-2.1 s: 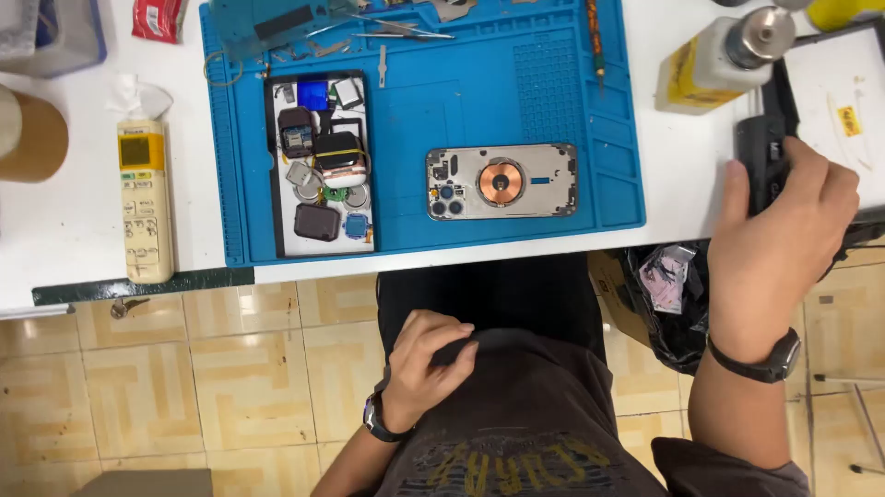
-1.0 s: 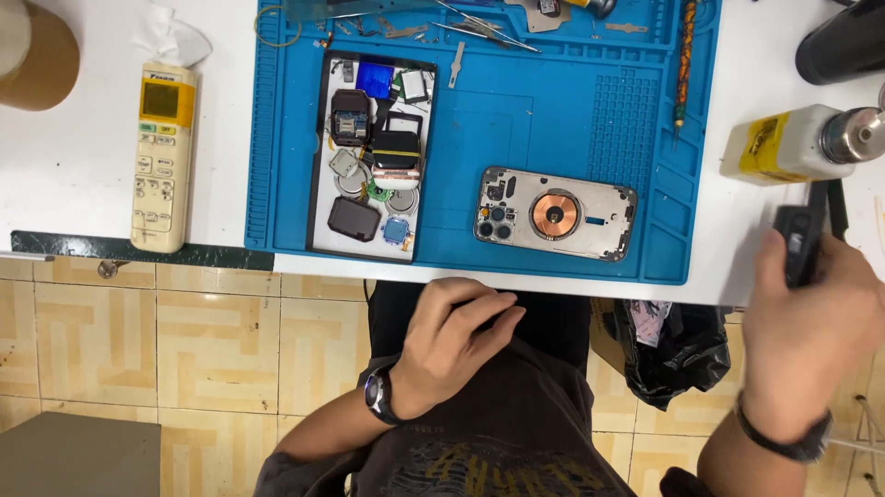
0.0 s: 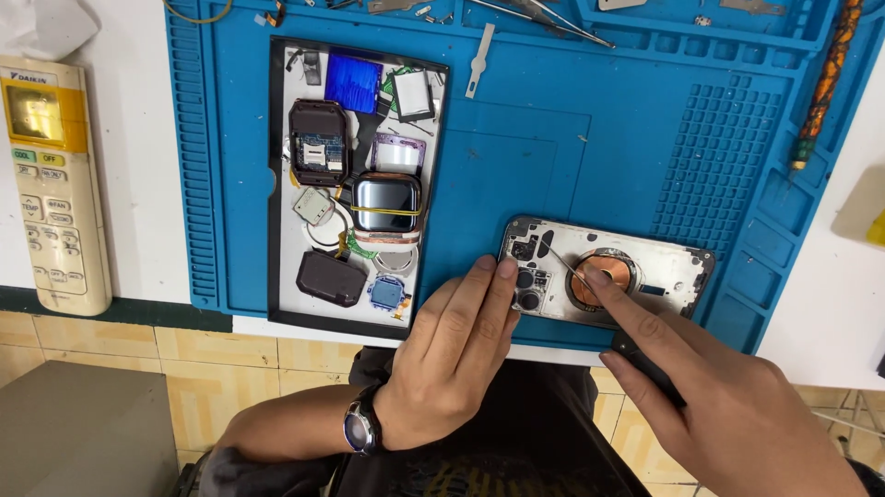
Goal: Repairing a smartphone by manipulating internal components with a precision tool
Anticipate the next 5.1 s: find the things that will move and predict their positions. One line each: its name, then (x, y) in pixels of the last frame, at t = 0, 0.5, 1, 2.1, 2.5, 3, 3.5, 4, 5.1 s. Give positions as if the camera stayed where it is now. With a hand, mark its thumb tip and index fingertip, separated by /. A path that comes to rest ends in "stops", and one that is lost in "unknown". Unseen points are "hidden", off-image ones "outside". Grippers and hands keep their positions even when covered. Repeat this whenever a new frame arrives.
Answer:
black electric precision tool with thin metal shaft: (643, 363) (640, 358) (641, 359) (660, 346) (664, 341) (667, 340) stops
left hand: (517, 315)/(511, 272) (519, 307)/(514, 266) (520, 305)/(515, 263) (561, 321)/(515, 263) stops
right hand: (610, 382)/(601, 278) (605, 376)/(589, 272) (605, 378)/(589, 269) (632, 362)/(596, 257) (643, 356)/(599, 256) (639, 358)/(598, 252) (640, 352)/(594, 250) stops

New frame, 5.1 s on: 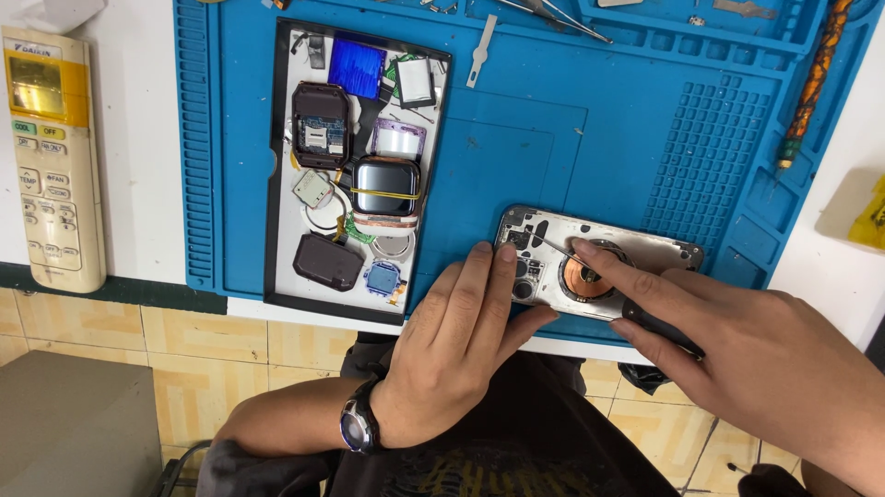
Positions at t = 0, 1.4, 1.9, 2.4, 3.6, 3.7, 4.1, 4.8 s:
black electric precision tool with thin metal shaft: (658, 327) (654, 338) (655, 340) (610, 376) stops
left hand: (556, 309)/(509, 252) (557, 311)/(509, 257) (552, 312)/(507, 261) (552, 319)/(505, 267) stops
right hand: (626, 344)/(589, 242) (630, 348)/(586, 258) (632, 352)/(591, 259) (570, 373)/(570, 274) (569, 371)/(564, 271) stops

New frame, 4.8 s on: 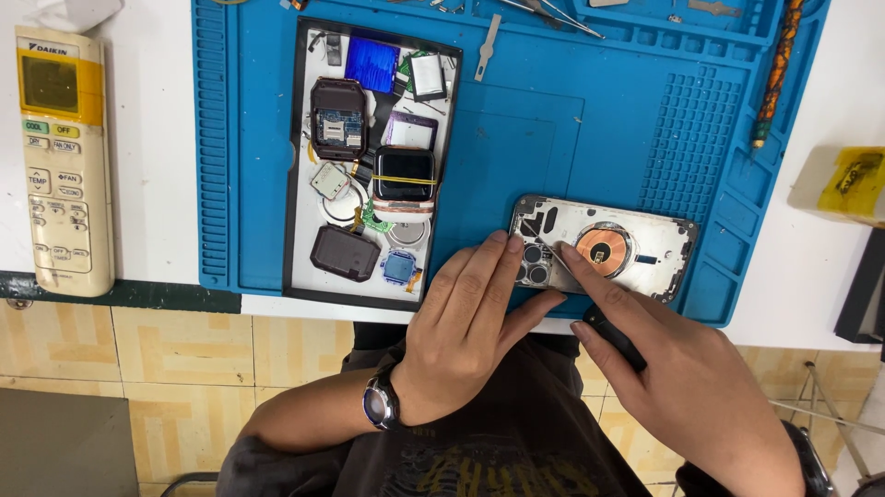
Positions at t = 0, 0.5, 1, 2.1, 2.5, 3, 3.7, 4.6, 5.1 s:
smartphone with exposed copper coil: (602, 251) (602, 248) (602, 248) (607, 248) (608, 257) (649, 296) outside outside outside
black electric precision tool with thin metal shaft: (615, 340) (622, 345) (624, 347) (630, 346) (686, 300) (708, 336) outside outside outside
left hand: (561, 290)/(518, 244) (561, 289)/(517, 244) (563, 287)/(516, 243) (566, 290)/(520, 241) (550, 308)/(517, 266) (575, 408)/(521, 332) outside outside outside
right hand: (577, 342)/(568, 247) (584, 347)/(576, 252) (583, 351)/(574, 256) (591, 351)/(582, 256) (633, 327)/(669, 262) (649, 357)/(719, 305) outside outside outside

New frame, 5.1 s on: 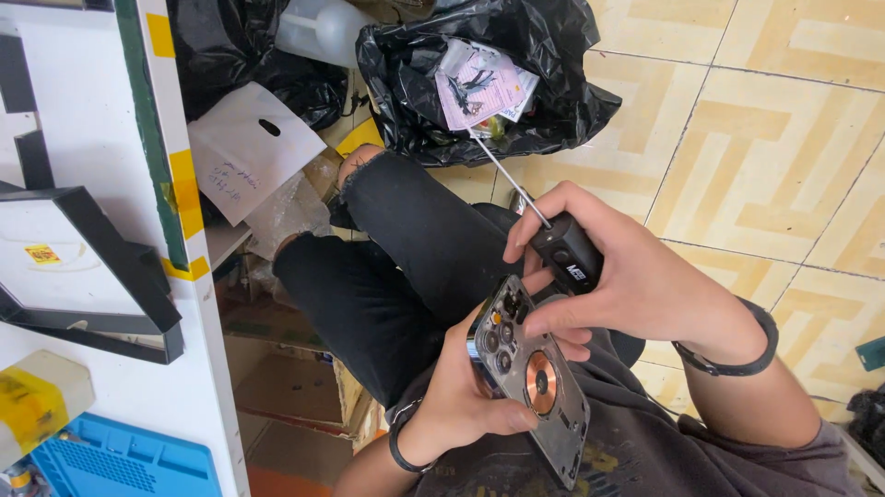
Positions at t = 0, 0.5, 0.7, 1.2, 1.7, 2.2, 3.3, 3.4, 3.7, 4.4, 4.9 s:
smartphone with exposed copper coil: (534, 380) (535, 371) (531, 364) (526, 358) (532, 361) (509, 420) (459, 388) (458, 386) (457, 386) (454, 385) (449, 404)
black electric precision tool with thin metal shaft: (568, 254) (579, 243) (564, 230) (559, 221) (573, 226) (589, 269) (486, 321) (482, 319) (478, 321) (474, 323) (476, 359)
left hand: (531, 420)/(544, 276) (528, 400)/(568, 295) (523, 388)/(567, 310) (516, 374)/(560, 309) (527, 379)/(572, 326) (467, 446)/(582, 328) (430, 410)/(490, 354) (430, 405)/(486, 351) (429, 404)/(487, 350) (426, 403)/(482, 349) (402, 436)/(453, 408)
right hand: (522, 326)/(525, 250) (528, 306)/(535, 234) (512, 299)/(524, 226) (507, 281)/(521, 218) (517, 283)/(537, 218) (585, 201)/(571, 213) (491, 237)/(482, 248) (484, 235)/(477, 246) (480, 234)/(470, 248) (468, 233)/(462, 244) (436, 295)/(442, 305)

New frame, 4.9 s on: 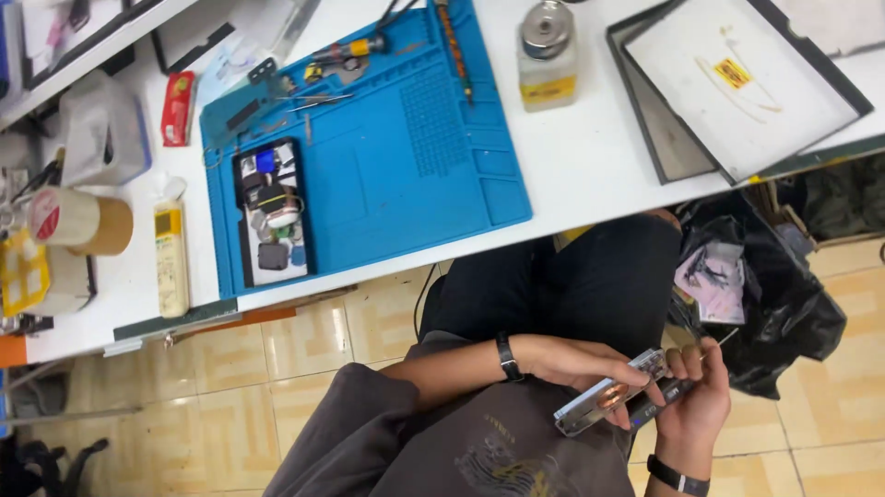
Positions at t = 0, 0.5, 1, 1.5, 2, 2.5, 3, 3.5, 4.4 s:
smartphone with exposed copper coil: (608, 393) (400, 212) (420, 191) (410, 182) stops
black electric precision tool with thin metal shaft: (661, 399) (632, 400) (571, 395) (587, 393) (676, 432) (718, 423) (737, 421) (738, 430) (749, 446)
left hand: (644, 376)/(656, 404) (386, 212)/(401, 205) (400, 200)/(391, 173) (509, 285)/(522, 253) (783, 385)/(791, 415) (789, 363)/(792, 385) (794, 352)/(798, 373) (791, 355)/(798, 372) (772, 356)/(786, 370)
right hand: (712, 345)/(706, 354) (690, 344)/(681, 357) (626, 341)/(602, 363) (643, 351)/(613, 362) (721, 398)/(699, 385) (752, 385)/(727, 394) (769, 374)/(745, 387) (775, 377)/(754, 390) (776, 385)/(768, 401)

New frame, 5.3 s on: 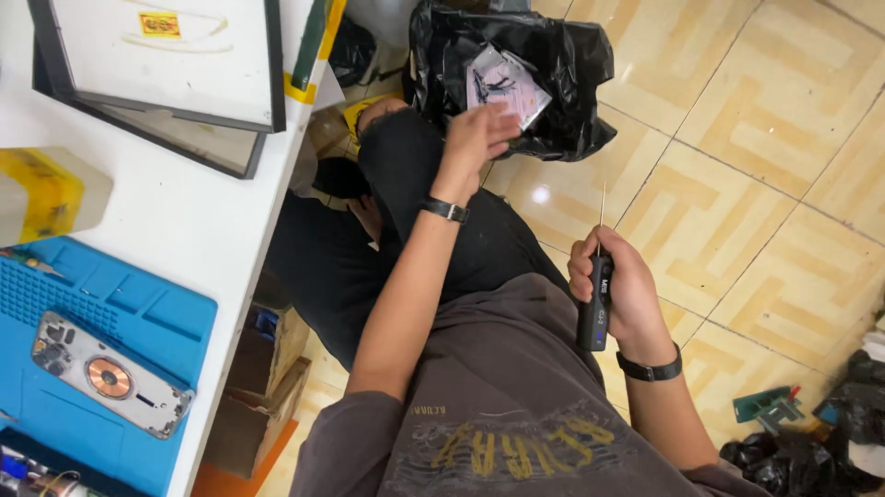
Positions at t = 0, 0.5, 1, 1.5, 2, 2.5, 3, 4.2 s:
smartphone with exposed copper coil: (111, 376) (111, 376) (111, 376) (111, 376) (110, 367) (148, 393) (154, 385) (167, 387)
black electric precision tool with thin metal shaft: (596, 297) (545, 344) (527, 360) (318, 476) outside outside (150, 366) (162, 334)
left hand: (485, 109)/(510, 105) (512, 96)/(500, 116) (498, 88)/(487, 127) outside (95, 486)/outside (135, 493)/outside (62, 468)/(3, 467) (73, 426)/(41, 420)
right hand: (597, 230)/(589, 256) (547, 280)/(537, 309) (523, 303)/(514, 327) (287, 467)/(296, 427) outside/(41, 484) outside (171, 390)/(127, 345) (206, 371)/(157, 343)

